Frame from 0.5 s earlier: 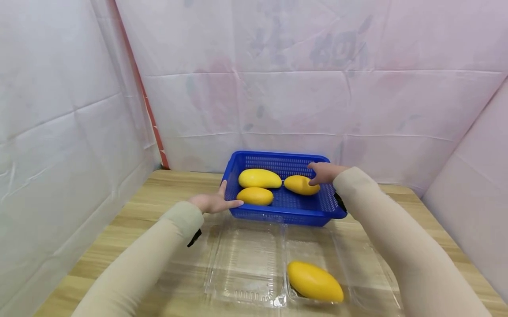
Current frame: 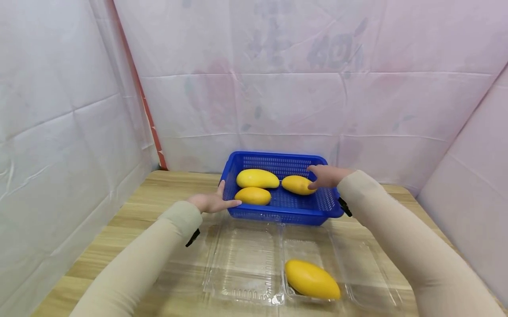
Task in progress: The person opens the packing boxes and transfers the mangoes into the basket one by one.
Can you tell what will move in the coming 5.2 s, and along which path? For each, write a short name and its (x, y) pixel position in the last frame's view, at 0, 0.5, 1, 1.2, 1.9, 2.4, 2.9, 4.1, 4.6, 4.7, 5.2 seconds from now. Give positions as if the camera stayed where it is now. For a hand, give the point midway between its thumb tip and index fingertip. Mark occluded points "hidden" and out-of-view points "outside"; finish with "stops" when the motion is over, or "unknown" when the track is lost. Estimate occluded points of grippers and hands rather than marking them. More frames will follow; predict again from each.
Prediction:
right hand: (316, 180) (318, 188) (318, 197) (319, 201) (318, 217) (315, 236) (311, 262) (308, 280) (306, 276) (306, 274) (306, 269)

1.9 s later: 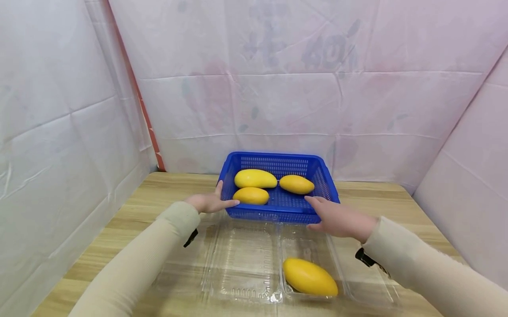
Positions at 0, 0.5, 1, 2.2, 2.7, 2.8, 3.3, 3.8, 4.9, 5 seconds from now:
large yellow mango: (310, 277) (310, 277) (310, 277) (310, 276) (309, 271) (309, 269) (308, 267) (308, 261) (307, 251) (307, 250)
right hand: (315, 214) (312, 233) (308, 258) (306, 277) (304, 272) (304, 271) (304, 265) (304, 258) (304, 247) (305, 246)

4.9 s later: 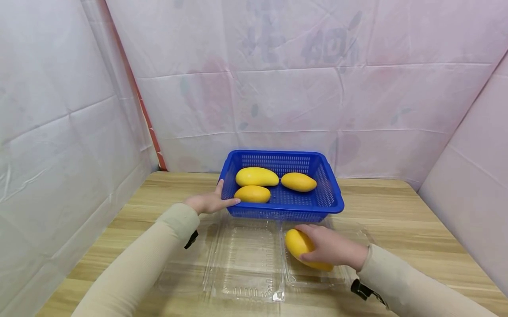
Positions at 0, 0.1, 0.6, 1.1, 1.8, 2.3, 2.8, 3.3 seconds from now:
large yellow mango: (310, 250) (310, 249) (310, 242) (311, 231) (310, 201) (306, 189) (308, 185) (302, 184)
right hand: (306, 246) (307, 245) (307, 239) (309, 229) (309, 199) (304, 188) (305, 186) (300, 185)

